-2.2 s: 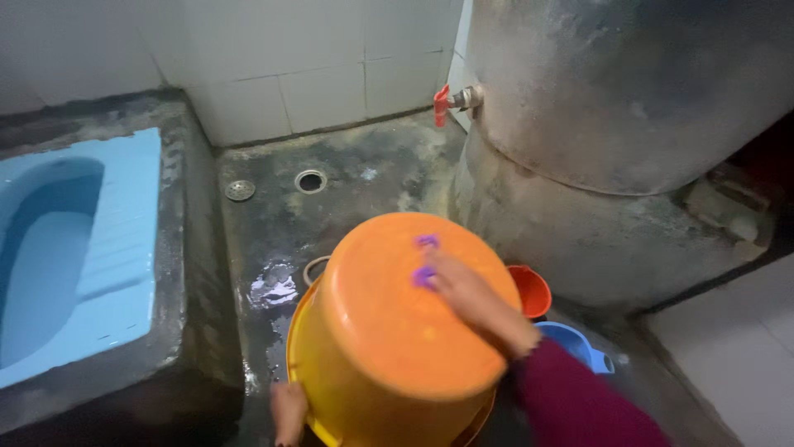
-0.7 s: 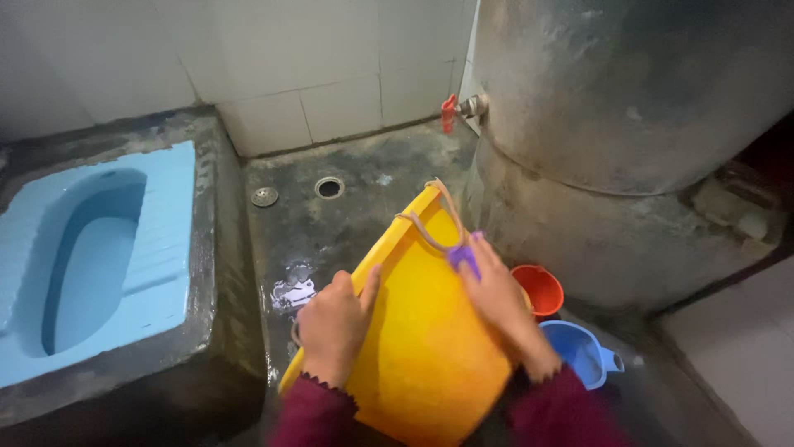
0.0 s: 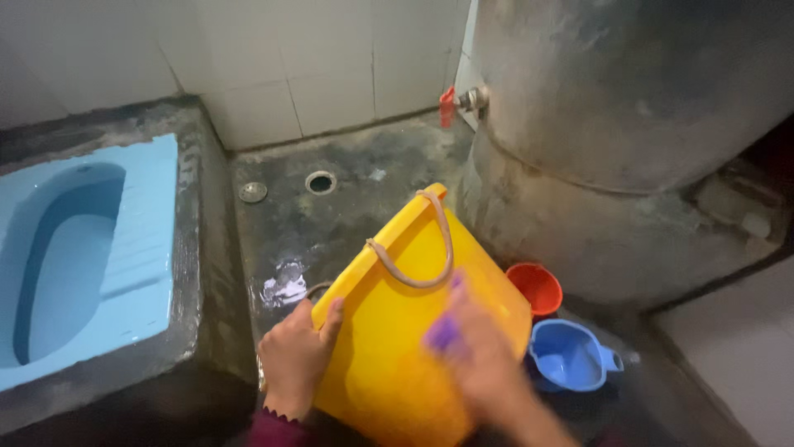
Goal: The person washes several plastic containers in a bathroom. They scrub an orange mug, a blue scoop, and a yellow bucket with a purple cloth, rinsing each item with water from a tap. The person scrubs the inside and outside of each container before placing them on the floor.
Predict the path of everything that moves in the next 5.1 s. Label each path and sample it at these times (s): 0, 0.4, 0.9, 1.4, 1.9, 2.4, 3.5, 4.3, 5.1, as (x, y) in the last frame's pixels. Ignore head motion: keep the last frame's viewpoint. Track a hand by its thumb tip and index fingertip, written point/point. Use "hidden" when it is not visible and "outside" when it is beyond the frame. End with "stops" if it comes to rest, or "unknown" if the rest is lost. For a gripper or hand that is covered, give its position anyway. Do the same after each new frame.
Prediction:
yellow plastic bucket: (407, 325) (408, 329) (399, 334) (399, 335) (394, 348) (386, 357) (387, 355) (386, 350) (388, 345)
purple scrubbing cloth: (445, 325) (509, 288) (619, 243) (471, 279) (462, 273) (444, 248) (468, 291) (440, 322) (430, 344)
left hand: (337, 304)/(311, 328) (303, 335)/(292, 349) (279, 350)/(267, 375) (284, 342)/(278, 343) (358, 275)/(331, 305) (366, 264)/(342, 296) (363, 259)/(340, 291) (353, 265)/(330, 298) (349, 265)/(330, 298)
right hand: (453, 343)/(456, 301) (511, 293)/(505, 270) (592, 250)/(613, 233) (466, 311)/(466, 275) (456, 290)/(448, 263) (441, 265)/(437, 237) (472, 316)/(466, 283) (444, 359)/(434, 328) (451, 364)/(444, 327)

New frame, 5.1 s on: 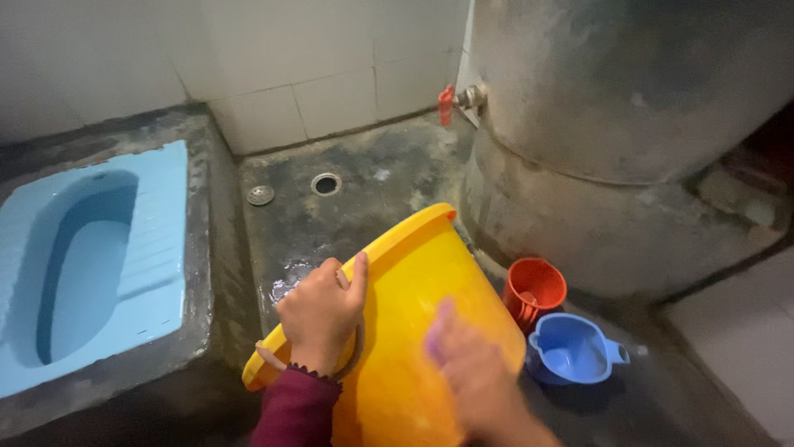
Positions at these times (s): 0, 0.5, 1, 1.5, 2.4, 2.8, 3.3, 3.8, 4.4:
purple scrubbing cloth: (438, 335) (427, 340) (427, 317) (425, 324) (458, 316) (509, 298) (516, 311) (486, 265) (389, 265)
right hand: (459, 355)/(452, 319) (451, 362)/(437, 325) (453, 340)/(443, 305) (452, 345)/(439, 313) (481, 346)/(470, 313) (509, 309)/(502, 285) (517, 315)/(511, 295) (483, 275)/(474, 249) (416, 286)/(399, 255)

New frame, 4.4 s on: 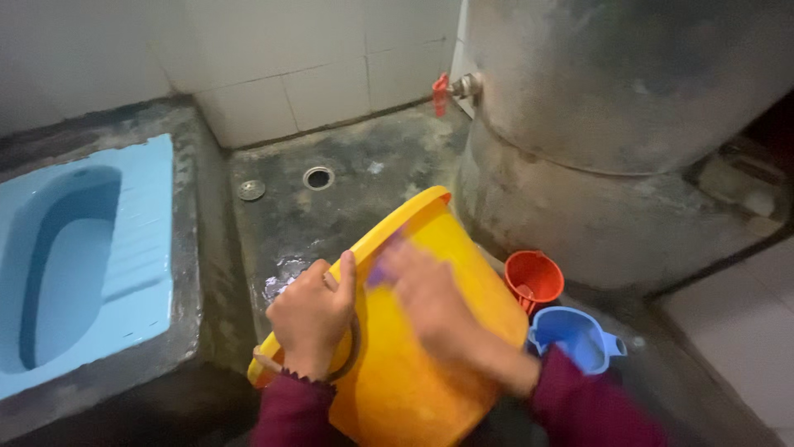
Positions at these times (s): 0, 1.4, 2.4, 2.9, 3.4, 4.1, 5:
yellow plastic bucket: (399, 323) (418, 313) (410, 331) (405, 331) (405, 332) (405, 332) (403, 326)
purple scrubbing cloth: (385, 263) (457, 240) (427, 264) (448, 240) (419, 254) (436, 236) (412, 301)
left hand: (346, 258)/(331, 292) (345, 267)/(339, 295) (365, 265)/(344, 294) (363, 265)/(345, 293) (364, 264)/(347, 294) (358, 274)/(341, 304) (354, 275)/(336, 305)
right hand: (412, 285)/(395, 254) (463, 285)/(444, 262) (424, 279)/(419, 265) (441, 243)/(442, 240) (423, 262)/(419, 259) (424, 252)/(418, 242) (416, 336)/(423, 283)

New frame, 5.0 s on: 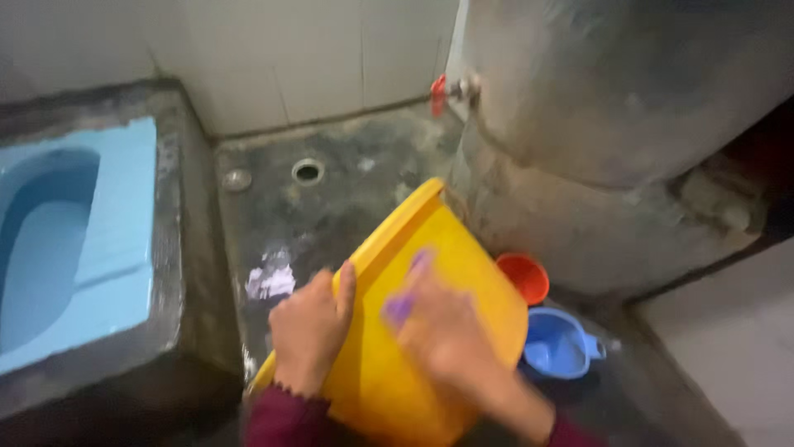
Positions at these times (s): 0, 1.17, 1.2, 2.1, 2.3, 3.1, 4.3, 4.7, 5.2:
yellow plastic bucket: (397, 320) (399, 318) (399, 317) (407, 316) (413, 307) (412, 308) (420, 307) (413, 318) (413, 313)
purple scrubbing cloth: (407, 296) (458, 234) (440, 245) (497, 245) (403, 329) (460, 198) (448, 348) (508, 261) (483, 211)
left hand: (348, 267)/(328, 298) (349, 265)/(331, 294) (348, 265)/(330, 295) (343, 274)/(327, 305) (345, 272)/(328, 300) (349, 273)/(334, 303) (319, 291)/(306, 283) (365, 264)/(326, 289) (354, 263)/(332, 295)
right hand: (410, 331)/(418, 278) (431, 283)/(455, 228) (415, 312)/(441, 246) (465, 291)/(479, 250) (402, 393)/(420, 309) (434, 231)/(442, 205) (435, 408)/(452, 335) (492, 272)/(496, 248) (451, 241)/(466, 207)

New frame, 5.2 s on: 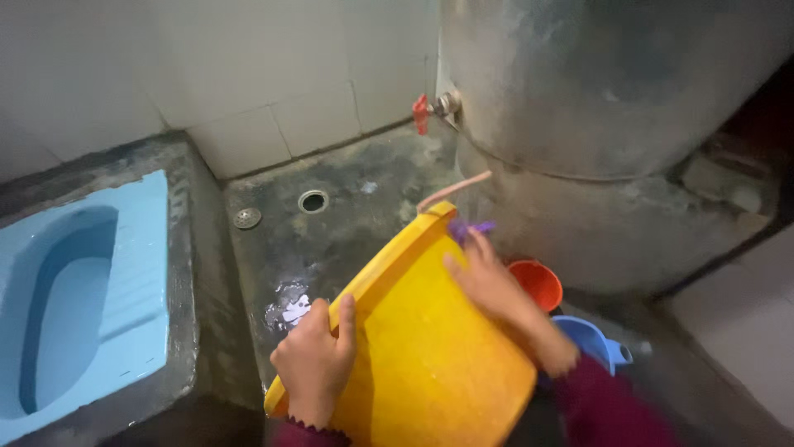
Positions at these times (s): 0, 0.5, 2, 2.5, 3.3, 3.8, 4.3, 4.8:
yellow plastic bucket: (407, 338) (406, 335) (417, 335) (412, 328) (422, 341) (451, 323) (432, 324) (428, 323)
purple scrubbing cloth: (468, 231) (423, 241) (516, 275) (511, 303) (515, 329) (444, 325) (414, 270) (389, 272)
left hand: (345, 295)/(329, 327) (350, 295)/(333, 325) (342, 315)/(321, 339) (318, 324)/(309, 340) (393, 247)/(375, 271) (381, 287)/(356, 310) (350, 305)/(333, 323) (352, 303)/(338, 329)
right hand: (439, 263)/(453, 229) (393, 303)/(410, 246) (493, 322)/(497, 286) (493, 350)/(495, 307) (498, 373)/(506, 317) (455, 355)/(443, 326) (417, 296)/(424, 259) (403, 295)/(382, 262)

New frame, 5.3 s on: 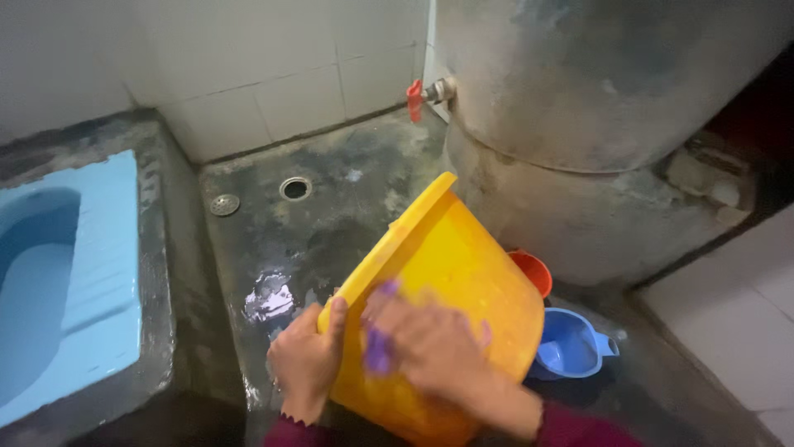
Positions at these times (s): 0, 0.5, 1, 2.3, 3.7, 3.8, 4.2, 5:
yellow plastic bucket: (424, 310) (427, 308) (411, 312) stops
purple scrubbing cloth: (382, 329) (418, 355) (494, 264) (506, 293) (457, 217) (465, 219) (448, 273) (478, 253)
left hand: (339, 298)/(326, 327) (336, 301)/(320, 318) (321, 316)/(309, 332) (335, 296)/(315, 305) (331, 294)/(312, 325) stops
right hand: (396, 344)/(378, 305) (430, 365)/(419, 324) (496, 278)/(488, 247) (491, 329)/(489, 299) (452, 231)/(450, 219) (464, 229)/(457, 218) (449, 311)/(434, 290) (473, 280)/(466, 254)

